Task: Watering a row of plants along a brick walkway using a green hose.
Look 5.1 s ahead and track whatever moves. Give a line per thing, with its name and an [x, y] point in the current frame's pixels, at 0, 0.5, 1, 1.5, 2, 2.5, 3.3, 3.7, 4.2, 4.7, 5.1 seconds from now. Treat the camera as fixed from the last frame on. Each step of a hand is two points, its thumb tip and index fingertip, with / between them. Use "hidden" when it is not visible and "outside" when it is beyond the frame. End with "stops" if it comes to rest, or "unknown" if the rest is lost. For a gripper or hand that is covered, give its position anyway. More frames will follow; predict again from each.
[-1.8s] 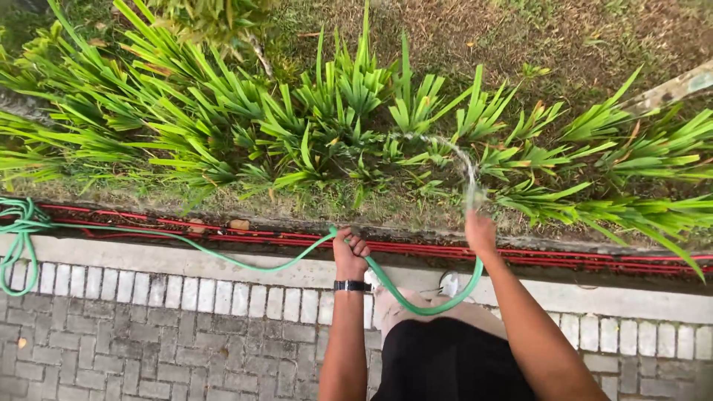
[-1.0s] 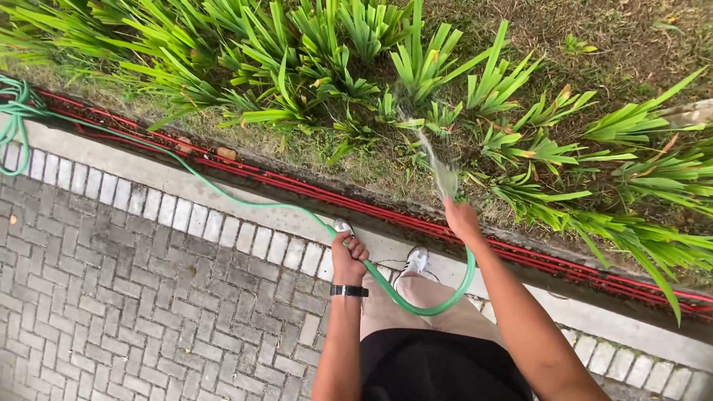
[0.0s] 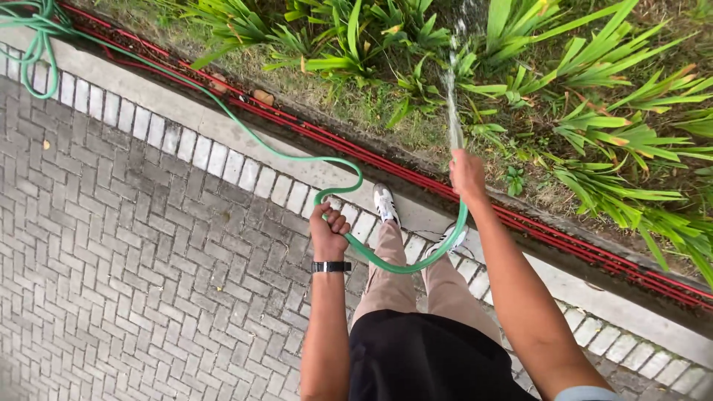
green garden hose: [400, 270] [390, 266] [374, 262] [345, 235] [340, 230] [345, 225] [382, 243] [392, 259] [358, 279] [315, 298] [340, 318]
left hand: [326, 202]/[326, 211] [312, 210]/[312, 221] [299, 197]/[299, 207] [267, 177]/[266, 189] [253, 179]/[253, 189] [260, 178]/[261, 188] [290, 182]/[291, 193] [299, 199]/[300, 209] [272, 217]/[272, 228] [244, 218]/[242, 231] [289, 222]/[285, 228]
right hand: [456, 150]/[453, 167] [433, 143]/[435, 164] [397, 146]/[406, 168] [344, 118]/[357, 138] [330, 110]/[343, 130] [336, 115]/[347, 134] [354, 132]/[367, 151] [380, 136]/[388, 157] [384, 152]/[386, 171] [375, 190]/[374, 211] [426, 237]/[418, 254]

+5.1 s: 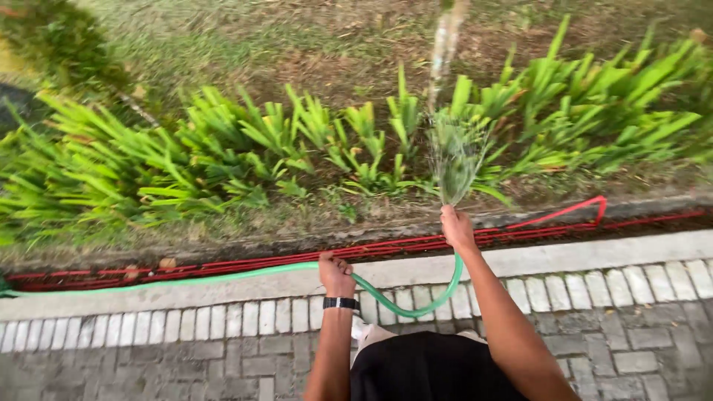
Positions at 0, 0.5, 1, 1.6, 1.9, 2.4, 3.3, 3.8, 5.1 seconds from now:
green garden hose: [410, 314] [450, 303] [471, 259] [513, 224] [540, 210] [591, 210] outside outside outside
left hand: [332, 251]/[330, 258] [362, 244]/[364, 254] [371, 215]/[373, 223] [406, 218]/[411, 226] [436, 210]/[443, 216] [491, 219]/[497, 227] [666, 240]/[677, 249] outside [660, 223]/[669, 231]
right hand: [442, 206]/[445, 223] [476, 195]/[477, 213] [478, 164]/[483, 181] [472, 137]/[484, 148] [489, 128]/[500, 137] [520, 122]/[531, 130] [676, 128]/[691, 138] outside outside

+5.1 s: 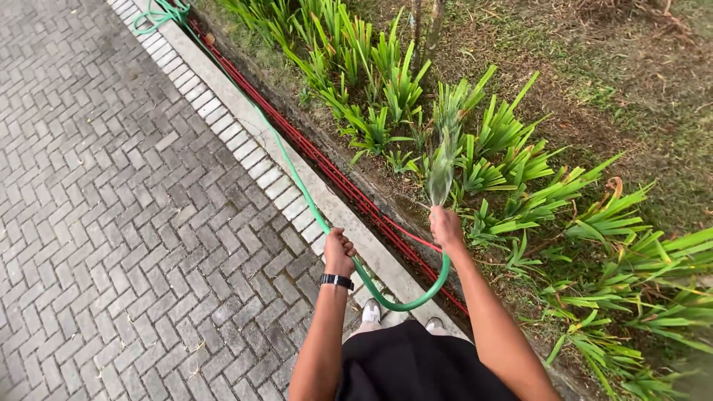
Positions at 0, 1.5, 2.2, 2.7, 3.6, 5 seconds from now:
green garden hose: [399, 307] [385, 316] [385, 313] [380, 328] [366, 312] [401, 212]
left hand: [341, 229]/[338, 237] [327, 233]/[323, 241] [323, 235]/[319, 245] [323, 233]/[318, 242] [310, 230]/[303, 241] [342, 152]/[337, 159]
right hand: [432, 208]/[434, 224] [416, 213]/[420, 229] [421, 218]/[425, 235] [438, 236]/[436, 252] [402, 205]/[402, 222] [424, 103]/[428, 124]

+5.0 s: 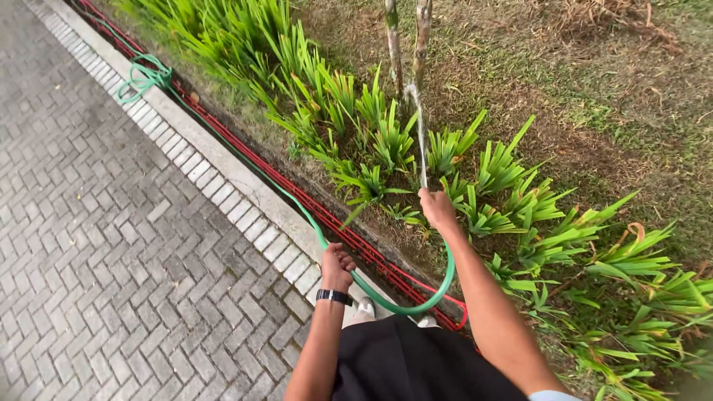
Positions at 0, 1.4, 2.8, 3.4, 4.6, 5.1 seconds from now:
green garden hose: [408, 311] [385, 292] [390, 286] [359, 302] [297, 304] [316, 328]
left hand: [339, 242]/[334, 251] [347, 189]/[341, 198] [297, 211]/[295, 220] [287, 226]/[285, 232] [299, 203]/[291, 210] [314, 220]/[310, 232]
right hand: [422, 189]/[428, 210] [408, 189]/[411, 207] [386, 195]/[397, 211] [361, 204]/[371, 221] [383, 254]/[376, 260] [420, 295]/[407, 300]

